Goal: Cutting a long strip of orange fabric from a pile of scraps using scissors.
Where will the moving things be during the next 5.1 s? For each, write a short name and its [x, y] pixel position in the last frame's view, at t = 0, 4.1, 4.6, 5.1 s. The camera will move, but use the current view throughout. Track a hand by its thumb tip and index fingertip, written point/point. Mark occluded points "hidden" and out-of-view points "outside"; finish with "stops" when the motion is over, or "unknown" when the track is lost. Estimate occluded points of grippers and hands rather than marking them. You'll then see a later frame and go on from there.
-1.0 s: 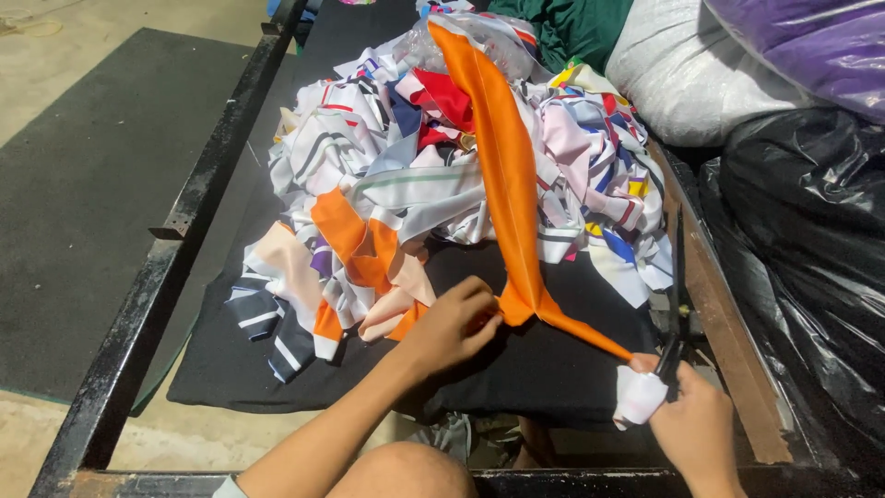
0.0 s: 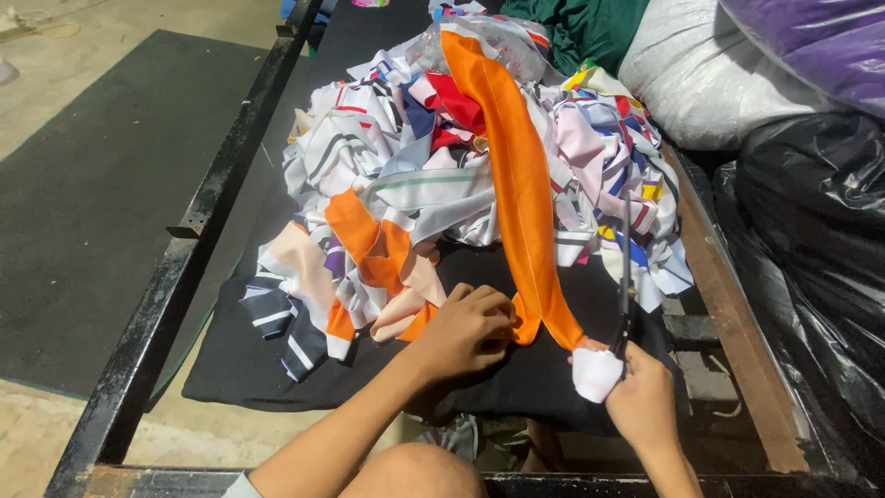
long orange fabric strip: [523, 208] [509, 222] stops
black scissors with white-wrapped handle: [622, 318] [558, 408] [553, 410] [644, 390]
left hand: [505, 349]/[510, 335] [518, 350]/[496, 269] [517, 350]/[502, 272] [521, 338]/[512, 293]
right hand: [588, 360]/[584, 346] [587, 454]/[575, 471] [584, 453]/[563, 461] [634, 439]/[595, 453]

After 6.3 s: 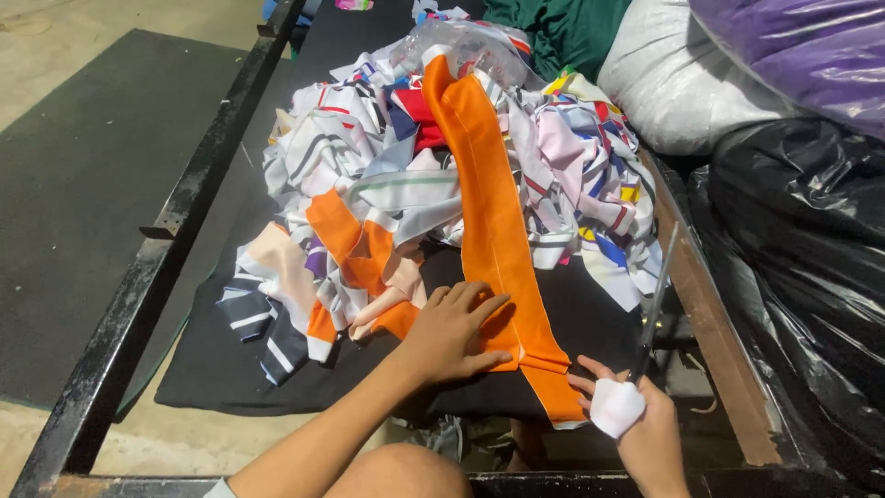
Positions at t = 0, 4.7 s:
left hand: [512, 350]/[507, 295] [502, 341]/[477, 274]

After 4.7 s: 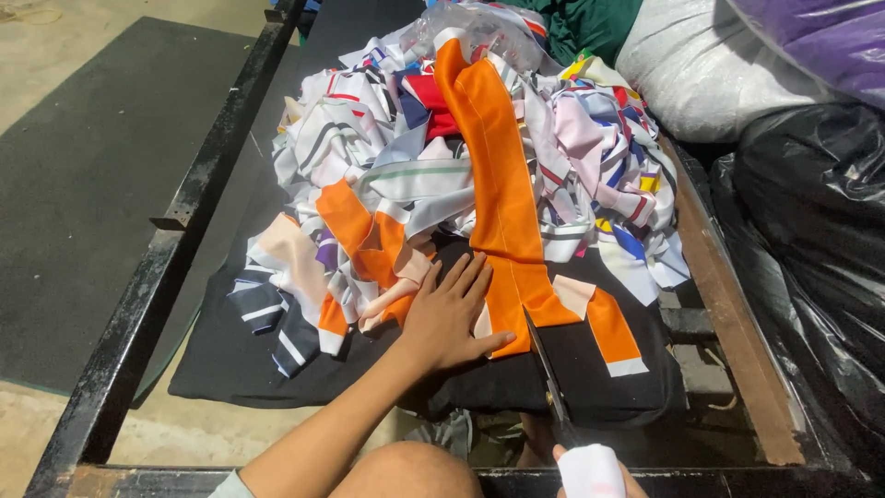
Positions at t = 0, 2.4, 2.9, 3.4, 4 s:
black scissors with white-wrapped handle: hidden [544, 384] [542, 382] [546, 394] [581, 270]
left hand: [514, 338]/[489, 269] [515, 336]/[491, 266] [515, 338]/[492, 267] [506, 335]/[507, 292] [465, 303]/[462, 284]

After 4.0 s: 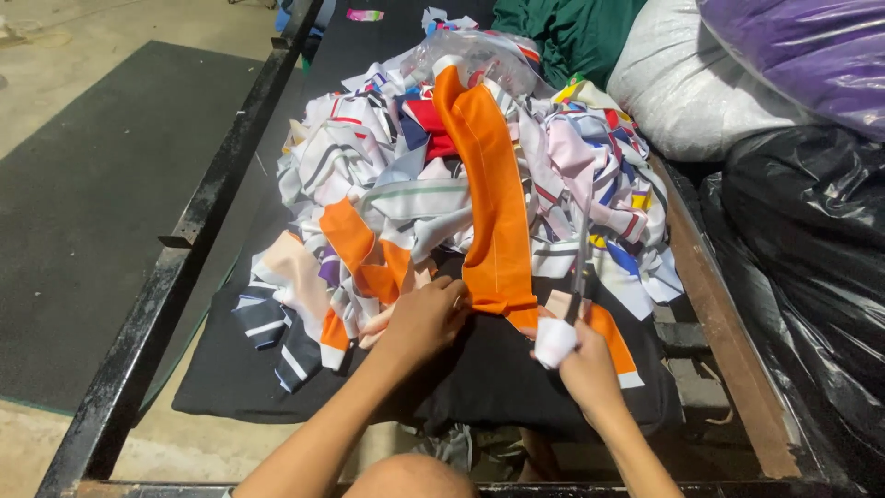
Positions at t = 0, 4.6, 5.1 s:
left hand: [464, 316]/[462, 297] [497, 351]/[498, 337] [498, 350]/[497, 338]

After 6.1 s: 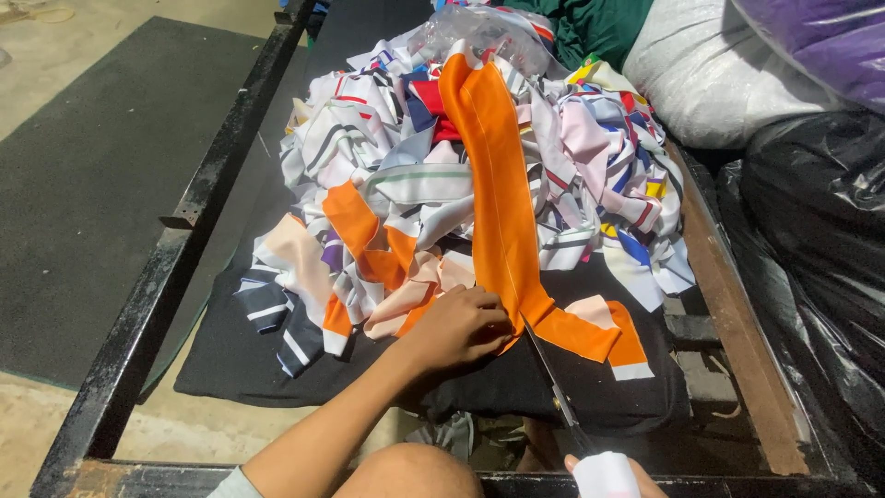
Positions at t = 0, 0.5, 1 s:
right hand: [573, 466]/[560, 469] [590, 468]/[567, 454] [574, 446]/[570, 455]

